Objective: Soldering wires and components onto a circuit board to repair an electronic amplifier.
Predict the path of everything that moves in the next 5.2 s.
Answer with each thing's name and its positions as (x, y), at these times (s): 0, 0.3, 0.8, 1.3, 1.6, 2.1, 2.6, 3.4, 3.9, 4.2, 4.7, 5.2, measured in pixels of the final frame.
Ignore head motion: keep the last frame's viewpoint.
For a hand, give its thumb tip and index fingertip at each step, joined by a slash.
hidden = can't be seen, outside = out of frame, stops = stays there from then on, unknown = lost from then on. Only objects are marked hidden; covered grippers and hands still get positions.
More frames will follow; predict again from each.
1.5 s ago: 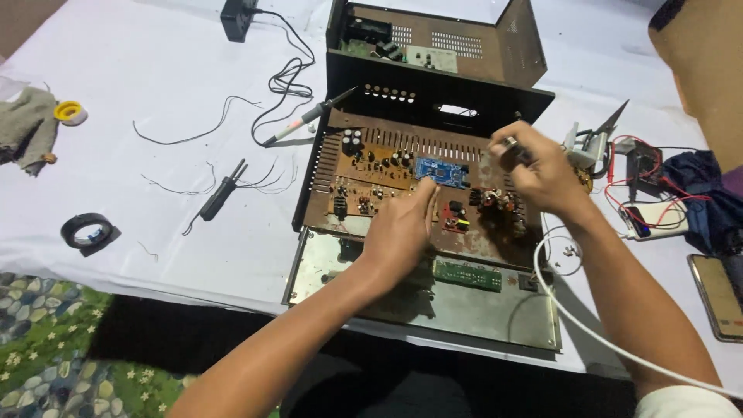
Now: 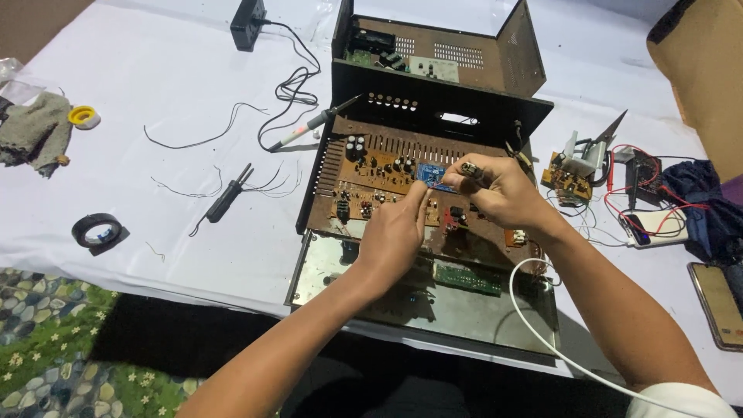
translucent cigarette lighter: (476, 173) (497, 162) (485, 178) (488, 168) (503, 169) (478, 186) (467, 181) (432, 182) (434, 172) (444, 165) (446, 180) (480, 160)
thin red wire: (435, 183) (426, 182) (436, 189) (310, 232) (298, 227) (297, 229) (282, 220) (302, 211) (302, 203) (284, 206) (399, 183) (407, 174)
left hand: (428, 199)/(424, 209) (421, 201)/(417, 210) (429, 208)/(427, 210) (409, 209)/(418, 208) (378, 207)/(388, 209) (388, 198)/(378, 207) (350, 196)/(358, 197) (369, 205)/(385, 202) (367, 196)/(380, 197) (347, 197)/(357, 193) (354, 119)/(379, 146) (330, 128)/(352, 152)
right hand: (449, 176)/(443, 184) (468, 165)/(462, 180) (446, 181)/(442, 185) (460, 170)/(454, 187) (472, 170)/(467, 186) (460, 202)/(453, 198) (456, 195)/(447, 194) (412, 190)/(409, 192) (411, 182)/(412, 184) (422, 179)/(423, 179) (428, 193)/(421, 201) (450, 171)/(437, 171)

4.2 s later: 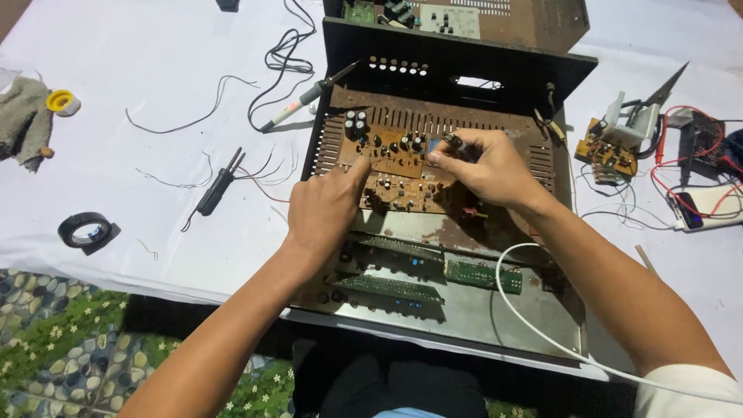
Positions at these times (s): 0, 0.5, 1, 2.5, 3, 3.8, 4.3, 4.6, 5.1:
translucent cigarette lighter: (459, 146) (461, 167) (503, 143) (410, 188) (452, 162) (452, 163) (443, 173) (443, 183) (443, 187)
thin red wire: (274, 197) (400, 176) (410, 165) (387, 187) (404, 186) (417, 197) (413, 187) (418, 192) (423, 190)
left hand: (345, 184)/(358, 179) (337, 102)/(373, 134) (312, 113)/(340, 143) (396, 201)/(382, 208) (383, 204)/(383, 218) (385, 241)/(402, 215) (404, 213)/(407, 198) (397, 216)/(411, 183) (407, 213)/(417, 200)
right hand: (432, 164)/(434, 163) (438, 183)/(430, 191) (465, 157)/(449, 157) (402, 189)/(395, 180) (433, 183)/(428, 176) (427, 175)/(426, 183) (425, 183)/(415, 184) (421, 192)/(419, 196) (422, 192)/(420, 195)

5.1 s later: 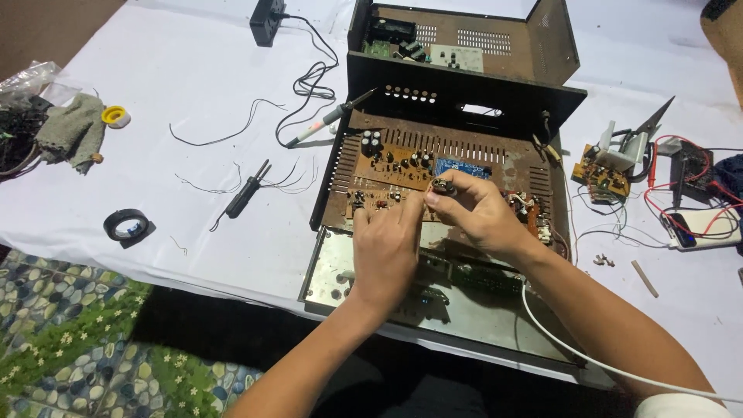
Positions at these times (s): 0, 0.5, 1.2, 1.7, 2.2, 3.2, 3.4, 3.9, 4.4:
translucent cigarette lighter: (445, 188) (439, 195) (450, 201) (449, 203) (450, 205) (450, 208) (450, 207) (454, 204) (474, 193)
left hand: (413, 211)/(422, 201) (397, 210)/(411, 208) (406, 210)/(425, 214) (419, 214)/(427, 219) (413, 212)/(427, 217) (414, 216)/(425, 215) (412, 217)/(425, 213) (412, 217)/(427, 212) (412, 215)/(426, 220)
right hand: (427, 192)/(425, 195) (434, 200)/(425, 220) (444, 183)/(447, 220) (442, 187)/(446, 220) (447, 187)/(450, 220) (447, 188)/(450, 225) (447, 188)/(449, 226) (450, 189)/(445, 222) (441, 200)/(434, 192)

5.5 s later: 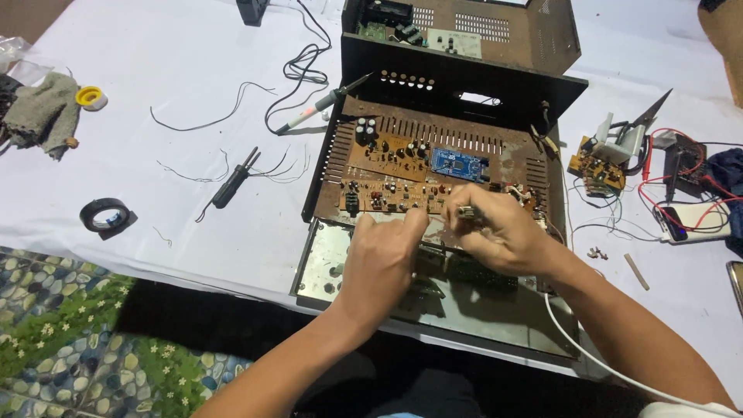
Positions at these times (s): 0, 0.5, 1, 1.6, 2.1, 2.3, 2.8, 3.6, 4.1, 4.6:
translucent cigarette lighter: (469, 216) (511, 247) (682, 218) (609, 223) (480, 253) (486, 261) (483, 277) (476, 406) (483, 377) (489, 353)
thin red wire: (434, 218) (453, 261) (420, 250) (383, 238) (419, 249) (418, 253) (418, 275) hidden hidden hidden
left hand: (407, 230)/(421, 234) (410, 260)/(432, 270) (333, 247)/(350, 218) (379, 253)/(388, 262) (409, 266)/(401, 274) (407, 267)/(399, 277) (371, 287)/(393, 292) (429, 360)/(413, 379) unknown
right hand: (458, 228)/(451, 222) (494, 284)/(496, 281) (652, 243)/(661, 252) (557, 230)/(544, 226) (443, 264)/(434, 239) (464, 252)/(441, 251) (445, 279)/(442, 272) outside/(458, 387) outside/(435, 402) (448, 355)/(433, 329)

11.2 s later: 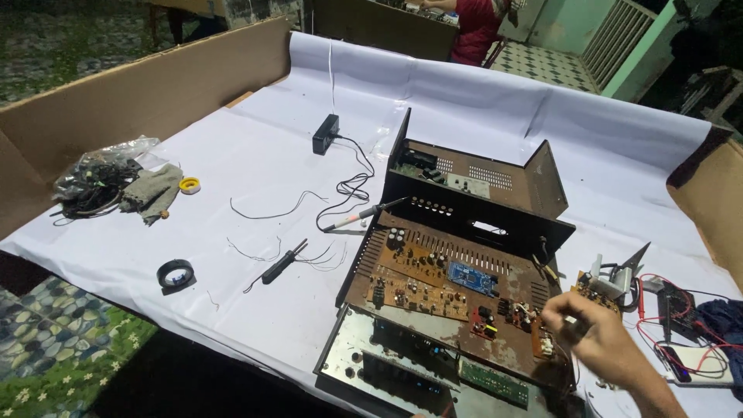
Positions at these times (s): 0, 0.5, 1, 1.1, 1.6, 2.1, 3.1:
translucent cigarette lighter: (574, 329) (586, 293) (605, 310) (593, 310) (560, 313) stops
thin red wire: hidden hidden outside outside (446, 410) (431, 383) (412, 300)
right hand: (552, 322)/(546, 327) (563, 294)/(563, 296) (590, 311)/(601, 311) (578, 313)/(591, 311) (483, 350)/(465, 330) (444, 382)/(437, 375) (427, 304)/(414, 303)

